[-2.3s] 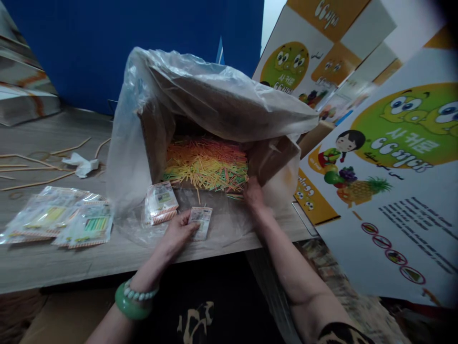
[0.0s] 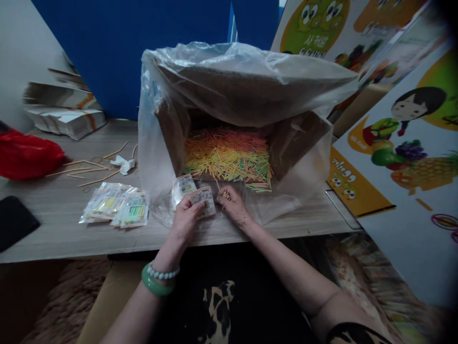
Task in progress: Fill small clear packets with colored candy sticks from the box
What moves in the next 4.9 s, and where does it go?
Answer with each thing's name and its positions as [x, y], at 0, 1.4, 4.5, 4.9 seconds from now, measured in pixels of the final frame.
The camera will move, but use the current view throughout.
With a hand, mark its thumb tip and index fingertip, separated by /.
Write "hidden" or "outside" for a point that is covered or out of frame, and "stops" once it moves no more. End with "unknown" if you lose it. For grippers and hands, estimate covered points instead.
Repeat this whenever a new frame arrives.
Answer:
clear printed candy packet: [203, 203] [209, 208] [229, 218] [231, 219]
bunch of yellow-green candy sticks: [226, 195] [212, 198] hidden hidden
left hand: [206, 200]/[204, 194] [215, 209]/[209, 213] [232, 214]/[223, 220] [231, 216]/[221, 222]
right hand: [218, 197]/[220, 197] [213, 186]/[214, 192] [262, 178]/[258, 176] [238, 147]/[239, 144]

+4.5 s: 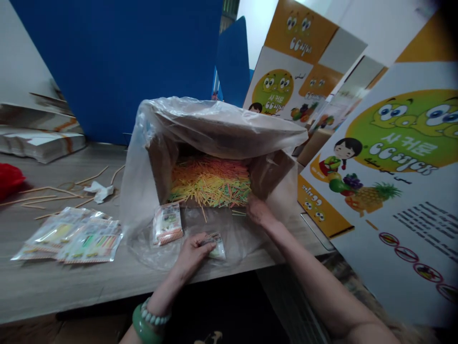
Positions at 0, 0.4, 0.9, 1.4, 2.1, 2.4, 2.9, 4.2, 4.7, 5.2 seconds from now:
clear printed candy packet: [215, 248] [217, 250] [216, 251] [214, 247] [213, 232] [195, 229] [196, 242] [197, 245] [197, 247] [188, 241]
bunch of orange and green candy sticks: hidden hidden hidden [232, 173] [219, 202] [213, 215] [217, 225] [208, 223] [200, 227] hidden
left hand: [218, 244]/[209, 252] [217, 246]/[206, 254] [216, 247]/[206, 256] [211, 242]/[207, 250] [213, 225]/[213, 228] [199, 228]/[197, 219] [202, 234]/[197, 241] [198, 238]/[193, 243] [199, 240]/[190, 246] [194, 232]/[197, 233]
right hand: [245, 204]/[241, 202] [222, 175]/[223, 172] unknown

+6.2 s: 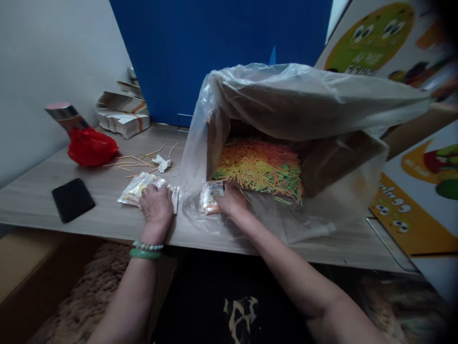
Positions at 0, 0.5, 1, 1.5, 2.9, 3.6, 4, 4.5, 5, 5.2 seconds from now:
clear printed candy packet: [213, 194] [228, 185] [237, 211] [252, 218] [248, 207] [236, 219] [242, 220] [244, 221] [241, 206] [233, 209]
bunch of green candy sticks: hidden hidden hidden hidden [257, 202] [262, 209] [256, 197] [248, 204] hidden hidden
left hand: [170, 189]/[168, 191] [207, 196]/[206, 191] [245, 210]/[239, 202] [257, 219]/[255, 214] [248, 206]/[249, 207] [242, 212]/[238, 217] [242, 215]/[234, 224] [249, 214]/[245, 221] [243, 198]/[245, 196] [239, 202]/[237, 200]
right hand: [218, 195]/[223, 188] [234, 188]/[229, 193] [292, 189]/[284, 189] [299, 184]/[293, 183] [250, 206]/[247, 205] [259, 200]/[257, 201] [260, 184]/[263, 186] [243, 195]/[243, 201] [247, 200]/[248, 206] [242, 204]/[241, 209]

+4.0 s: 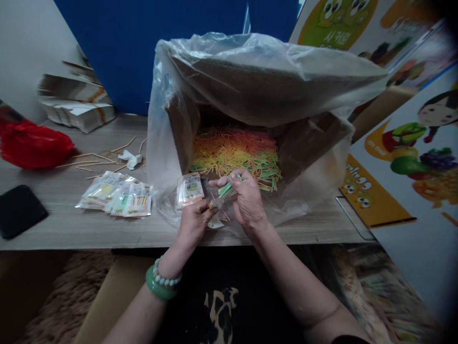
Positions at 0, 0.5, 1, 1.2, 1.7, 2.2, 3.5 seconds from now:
clear printed candy packet: [217, 213] [216, 215] [214, 200] [205, 203] [125, 193] [125, 200] [125, 200]
bunch of green candy sticks: [226, 189] [220, 197] hidden hidden hidden hidden hidden
left hand: [217, 209]/[209, 218] [222, 207]/[219, 214] [215, 191]/[219, 188] [210, 196]/[210, 194] [125, 185]/[121, 176] [208, 217]/[216, 218] [210, 214]/[211, 220]
right hand: [229, 174]/[233, 177] [213, 188]/[215, 194] [221, 192]/[222, 198] [215, 197]/[215, 202] [220, 216]/[213, 212] [220, 170]/[221, 166] [229, 151]/[223, 141]

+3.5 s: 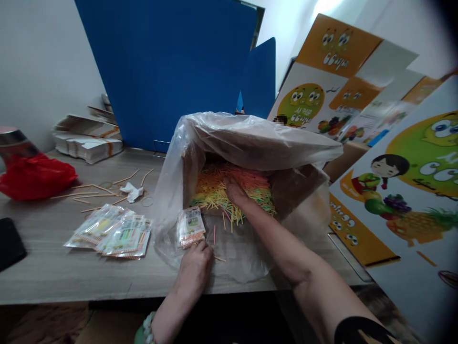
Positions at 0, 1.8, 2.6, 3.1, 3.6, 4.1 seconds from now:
left hand: [210, 253]/[211, 260] [215, 257]/[216, 264] [214, 263]/[215, 271] [214, 264]/[216, 269] [224, 239]/[225, 224] [240, 248]/[252, 235]
right hand: [227, 186]/[222, 178] [223, 211]/[220, 213] [228, 212]/[224, 212] unknown

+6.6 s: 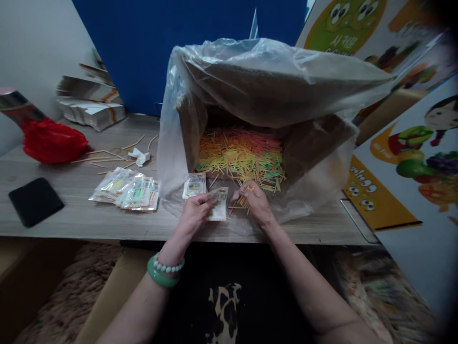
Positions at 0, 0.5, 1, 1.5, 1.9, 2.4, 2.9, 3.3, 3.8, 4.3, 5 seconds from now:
clear printed candy packet: [217, 204] [219, 208] [219, 210] [207, 220] [196, 204] [131, 188] [125, 189] stops
clear printed candy packet: [195, 185] [195, 185] [195, 185] [195, 185] [195, 185] [195, 185] [200, 181] [200, 183] [212, 190] [235, 221] [234, 222]
bunch of orange candy sticks: [243, 195] [229, 181] [225, 191] hidden hidden hidden hidden hidden hidden hidden hidden
left hand: [221, 200]/[216, 206] [227, 204]/[217, 211] [225, 200]/[228, 205] [212, 206]/[214, 208] [200, 204]/[203, 198] [132, 178]/[131, 183] [171, 185]/[173, 182] [192, 186]/[192, 181] [217, 191]/[213, 189] [240, 220]/[243, 217] [238, 221]/[240, 219]
right hand: [241, 188]/[243, 191] [235, 166]/[235, 171] [218, 186]/[218, 192] [210, 205]/[199, 194] [199, 204]/[206, 208] [201, 187]/[205, 184] [213, 178]/[210, 181] [216, 180]/[212, 180] [245, 187]/[239, 187] [248, 180]/[248, 173] [251, 169]/[248, 167]

